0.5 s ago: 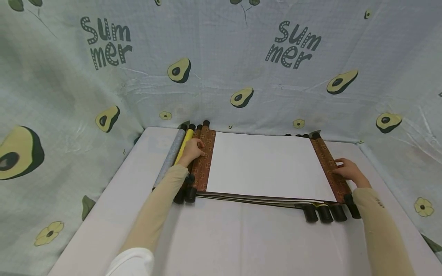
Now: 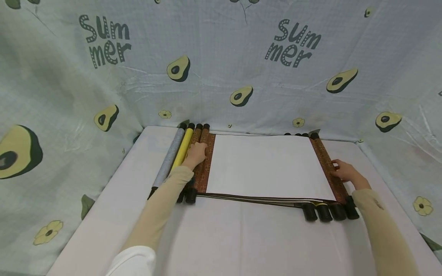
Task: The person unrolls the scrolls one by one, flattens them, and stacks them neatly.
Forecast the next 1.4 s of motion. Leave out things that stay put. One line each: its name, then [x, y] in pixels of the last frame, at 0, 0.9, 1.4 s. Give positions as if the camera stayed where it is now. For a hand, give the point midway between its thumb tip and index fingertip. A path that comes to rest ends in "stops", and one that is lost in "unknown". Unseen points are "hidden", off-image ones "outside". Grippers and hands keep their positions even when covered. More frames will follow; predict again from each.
left hand: [203, 151] [196, 198] [193, 194]
right hand: [329, 169] [341, 204] [343, 205]

